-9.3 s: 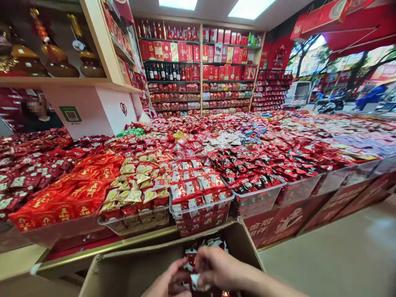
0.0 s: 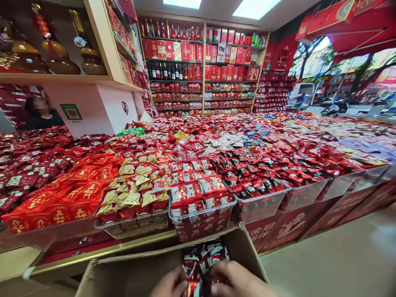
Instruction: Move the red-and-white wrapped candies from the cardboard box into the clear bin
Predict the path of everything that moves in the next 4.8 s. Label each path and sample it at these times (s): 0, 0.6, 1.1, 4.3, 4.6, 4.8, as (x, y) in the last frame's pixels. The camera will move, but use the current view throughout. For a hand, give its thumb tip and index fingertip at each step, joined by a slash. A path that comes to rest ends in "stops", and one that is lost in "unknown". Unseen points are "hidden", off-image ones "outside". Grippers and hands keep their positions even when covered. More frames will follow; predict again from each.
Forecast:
red-and-white wrapped candy: (195, 288) (200, 251) (180, 273) hidden hidden hidden
left hand: (194, 270)/(191, 279) (193, 258)/(192, 266) (186, 263)/(182, 259) unknown
right hand: (217, 288)/(210, 281) (207, 247)/(208, 239) (223, 255)/(216, 249) (187, 167)/(189, 168) stops

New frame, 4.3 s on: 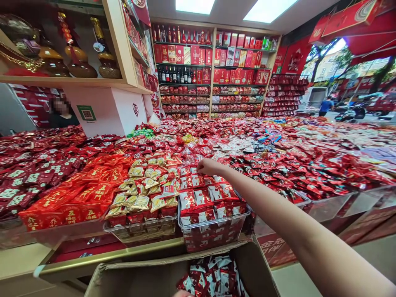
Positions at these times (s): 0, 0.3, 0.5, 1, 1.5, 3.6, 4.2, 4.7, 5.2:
red-and-white wrapped candy: hidden hidden hidden (192, 273) (197, 268) (193, 182) (193, 178) (188, 190) (186, 199)
right hand: (196, 171)/(198, 172) (198, 172)/(199, 172) (198, 171)/(199, 171) (186, 279)/(196, 278) (202, 241)/(204, 266) (205, 192)/(202, 190) (203, 186)/(199, 178) (193, 193)/(189, 190) (202, 208)/(202, 208)

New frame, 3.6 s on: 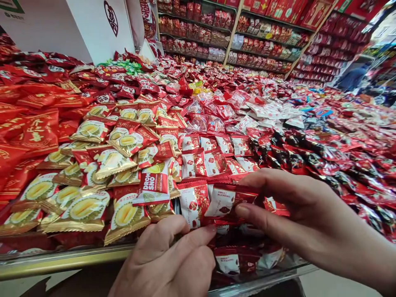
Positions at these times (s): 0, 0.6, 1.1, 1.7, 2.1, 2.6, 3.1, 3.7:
red-and-white wrapped candy: (229, 203) (233, 189) (215, 238) hidden hidden hidden hidden hidden
right hand: (244, 215)/(236, 207) (238, 195)/(228, 171) (208, 206)/(199, 195) (240, 270)/(231, 251) (267, 269)/(252, 273) (267, 267)/(244, 271) (213, 227)/(209, 196) (218, 198)/(215, 184)

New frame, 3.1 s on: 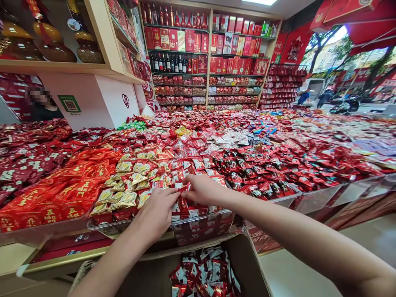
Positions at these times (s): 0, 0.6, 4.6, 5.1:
left hand: (171, 200)/(183, 196) (172, 186)/(185, 168) unknown
right hand: (183, 195)/(184, 186) (188, 187)/(189, 183) (193, 207)/(192, 208) outside

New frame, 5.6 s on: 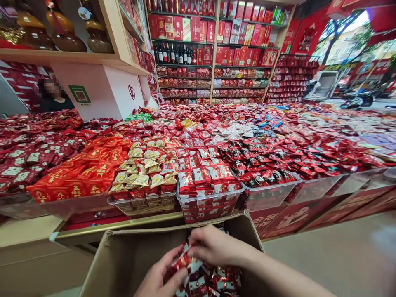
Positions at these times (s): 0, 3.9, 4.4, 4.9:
red-and-white wrapped candy: (183, 263) (226, 168) stops
right hand: (192, 254)/(192, 254) (222, 162)/(221, 164) (225, 164)/(225, 164) (226, 168)/(221, 163)

